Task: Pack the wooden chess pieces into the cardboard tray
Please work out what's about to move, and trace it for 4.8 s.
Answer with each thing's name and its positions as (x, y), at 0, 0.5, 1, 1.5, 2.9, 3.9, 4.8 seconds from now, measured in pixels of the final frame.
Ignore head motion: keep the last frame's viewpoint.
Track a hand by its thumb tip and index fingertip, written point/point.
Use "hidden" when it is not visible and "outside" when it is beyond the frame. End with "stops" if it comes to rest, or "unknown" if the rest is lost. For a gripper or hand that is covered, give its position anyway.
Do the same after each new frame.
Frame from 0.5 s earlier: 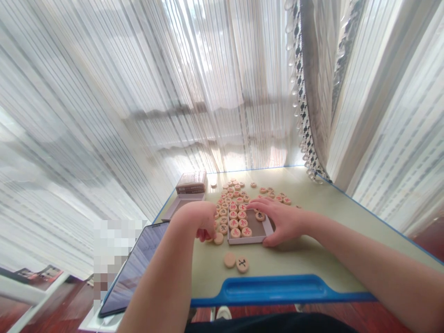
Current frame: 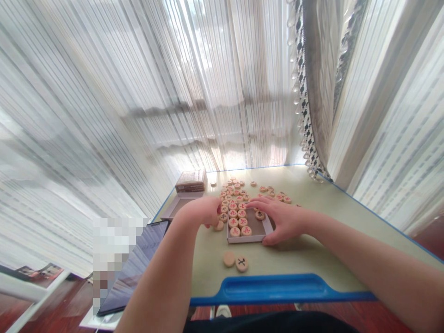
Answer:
left hand: (215, 227)/(219, 217) (220, 231)/(221, 222) (218, 223)/(222, 215) (217, 222)/(216, 216) (217, 211)/(217, 209) (246, 184)/(253, 197) (248, 184)/(254, 201)
right hand: (267, 246)/(247, 206) (268, 245)/(247, 205) (269, 246)/(247, 205) (266, 241)/(248, 204) (270, 190)/(269, 192) (279, 191)/(278, 190) (261, 211)/(255, 208)

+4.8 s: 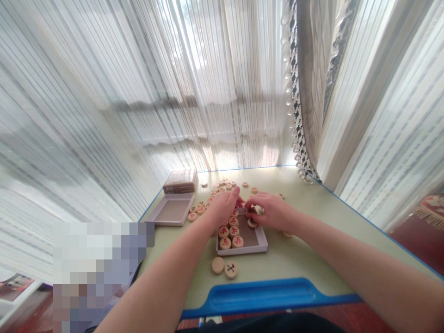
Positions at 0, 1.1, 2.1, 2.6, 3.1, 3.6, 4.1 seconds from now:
left hand: (239, 187)/(245, 203) (249, 195)/(248, 211) (250, 199)/(251, 212) (244, 212)/(253, 219) (245, 210)/(253, 219) (242, 209)/(250, 215) (241, 211)/(250, 216)
right hand: (252, 214)/(246, 212) (255, 213)/(249, 214) (254, 224)/(251, 225) (257, 214)/(256, 217) (256, 213)/(255, 215) (257, 218)/(254, 219) (254, 222)/(251, 219)

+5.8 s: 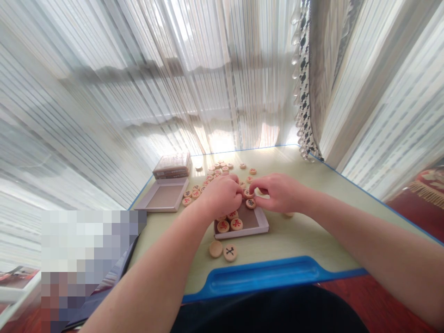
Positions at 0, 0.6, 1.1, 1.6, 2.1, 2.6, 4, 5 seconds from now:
left hand: (239, 194)/(245, 200) (240, 195)/(246, 201) (239, 196)/(248, 202) (240, 197)/(249, 203) (240, 200)/(246, 207) (241, 200)/(246, 208) (220, 190)/(233, 195) (223, 193)/(233, 192)
right hand: (256, 199)/(253, 197) (257, 191)/(254, 191) (256, 194)/(252, 194) (255, 193)/(252, 194) (258, 202)/(258, 206) (257, 203)/(259, 206) (243, 205)/(236, 206) (243, 207)/(236, 206)

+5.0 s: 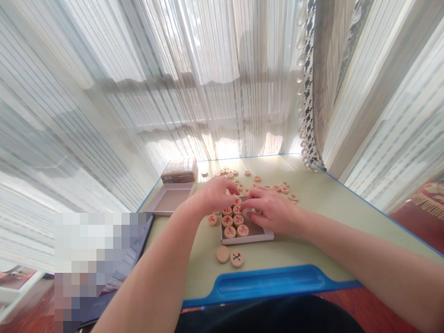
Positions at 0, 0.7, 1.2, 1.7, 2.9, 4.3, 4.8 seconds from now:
left hand: (231, 198)/(240, 198) (237, 215)/(242, 193) (237, 211)/(242, 194) (236, 210)/(242, 195) (242, 231)/(248, 200) (224, 206)/(227, 205) (224, 209)/(229, 211)
right hand: (250, 213)/(243, 212) (253, 218)/(244, 222) (253, 214)/(243, 215) (253, 211)/(244, 211) (261, 230)/(252, 239) (252, 202)/(249, 205) (252, 204)/(252, 208)

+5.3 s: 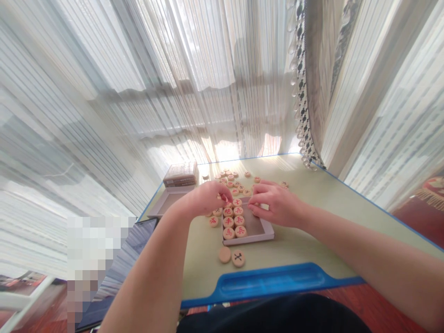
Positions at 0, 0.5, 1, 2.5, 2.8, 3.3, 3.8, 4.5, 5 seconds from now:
left hand: (223, 204)/(231, 205) (226, 211)/(231, 211) (227, 211)/(231, 208) (224, 172)/(233, 184) (228, 172)/(235, 186) (212, 162)/(231, 176) (220, 167)/(234, 183) (240, 176)/(244, 191) (241, 175)/(245, 191)
right hand: (252, 206)/(252, 209) (252, 205)/(254, 210) (252, 206)/(255, 211) (260, 190)/(258, 191) (256, 192)/(260, 191) (257, 191)/(258, 188) (258, 190)/(258, 188) (262, 218)/(255, 208) (263, 220)/(257, 211)

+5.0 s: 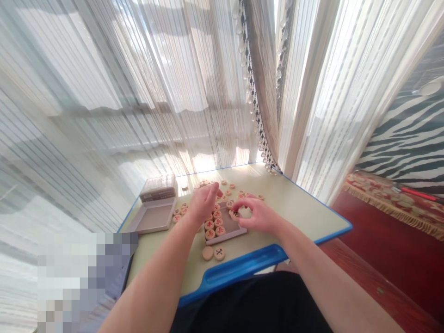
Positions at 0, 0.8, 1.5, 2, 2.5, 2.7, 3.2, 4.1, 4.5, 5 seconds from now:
left hand: (218, 184)/(223, 197) (235, 203)/(231, 198) (223, 189)/(221, 190) (223, 192)/(222, 195) (223, 192)/(222, 195) (224, 192)/(222, 194) (215, 190)/(216, 193) (200, 187)/(204, 191) (207, 189)/(207, 198) (207, 190)/(206, 196)
right hand: (239, 219)/(233, 212) (238, 202)/(238, 196) (234, 213)/(234, 207) (235, 213)/(236, 209) (234, 213)/(235, 209) (234, 212)/(235, 208) (235, 212)/(236, 208) (218, 192)/(218, 194) (228, 191)/(223, 194) (227, 194)/(224, 195)

